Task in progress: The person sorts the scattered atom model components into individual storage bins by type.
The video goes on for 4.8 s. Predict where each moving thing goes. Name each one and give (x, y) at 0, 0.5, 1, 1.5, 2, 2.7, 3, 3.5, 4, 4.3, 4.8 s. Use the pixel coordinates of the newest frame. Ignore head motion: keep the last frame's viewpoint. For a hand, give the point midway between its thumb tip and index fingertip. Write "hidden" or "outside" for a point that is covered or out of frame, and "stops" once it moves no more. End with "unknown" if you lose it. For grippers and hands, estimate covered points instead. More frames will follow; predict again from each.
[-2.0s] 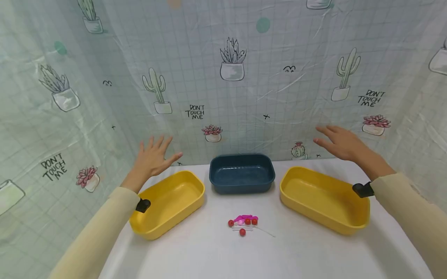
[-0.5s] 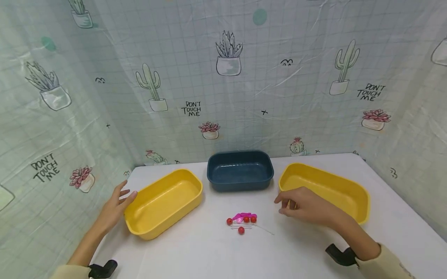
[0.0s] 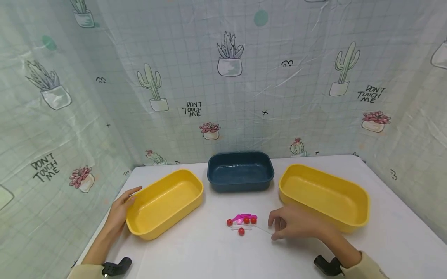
thin white stick: (264, 230) (264, 230) (263, 231) (263, 230) (265, 231) (268, 217) (264, 212) (240, 202) (214, 189) (199, 186) (182, 178)
right hand: (269, 236) (270, 240) (269, 239) (269, 238) (271, 235) (274, 220) (269, 214) (246, 203) (219, 189) (205, 185) (189, 178)

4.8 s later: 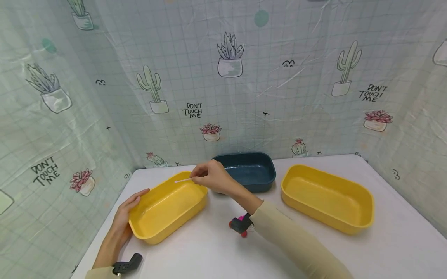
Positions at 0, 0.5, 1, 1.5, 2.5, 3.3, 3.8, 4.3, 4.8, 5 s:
thin white stick: (183, 181) (165, 186) (156, 192) (159, 194) (165, 198) stops
right hand: (190, 180) (170, 184) (162, 189) (166, 193) (170, 194) (171, 195) (171, 194) (174, 192) (181, 188) (187, 187)

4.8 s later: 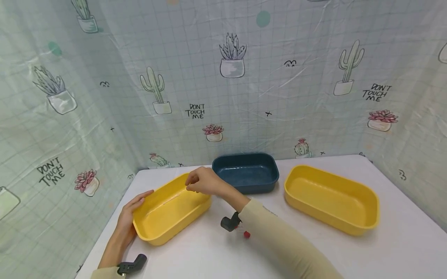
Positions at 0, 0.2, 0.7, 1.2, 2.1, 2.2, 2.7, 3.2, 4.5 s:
right hand: (185, 189) (190, 188) (222, 197) (251, 218) (253, 231) (254, 231) (254, 232) (254, 231) (256, 226)

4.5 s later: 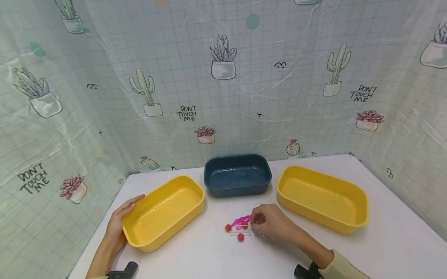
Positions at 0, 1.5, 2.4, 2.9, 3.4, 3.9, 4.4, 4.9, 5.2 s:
thin white stick: (242, 226) (236, 220) (208, 202) (194, 195) (179, 196) (173, 196) (168, 198) (164, 201) (164, 201)
right hand: (249, 228) (243, 219) (214, 202) (199, 195) (188, 194) (180, 194) (175, 196) (169, 196) (169, 198)

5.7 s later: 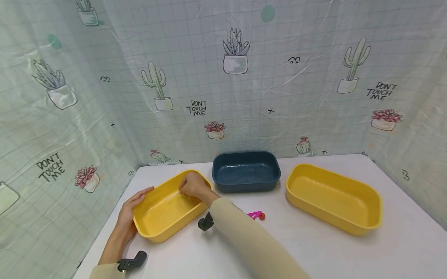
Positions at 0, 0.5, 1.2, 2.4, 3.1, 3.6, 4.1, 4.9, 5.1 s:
right hand: (178, 192) (181, 194) (180, 195) (177, 193) (186, 191) (203, 197) (231, 204) (257, 224) (256, 226)

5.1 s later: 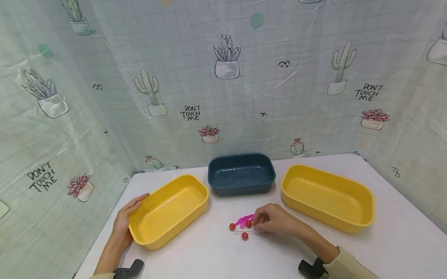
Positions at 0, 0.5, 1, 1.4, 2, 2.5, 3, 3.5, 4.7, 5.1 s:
thin white stick: (244, 232) (244, 232) (244, 232) (244, 232) (244, 232) (244, 231) (246, 230) (246, 227) (243, 214) (240, 209)
right hand: (252, 228) (252, 231) (252, 233) (251, 233) (251, 234) (249, 234) (251, 234) (252, 231) (250, 214) (246, 209)

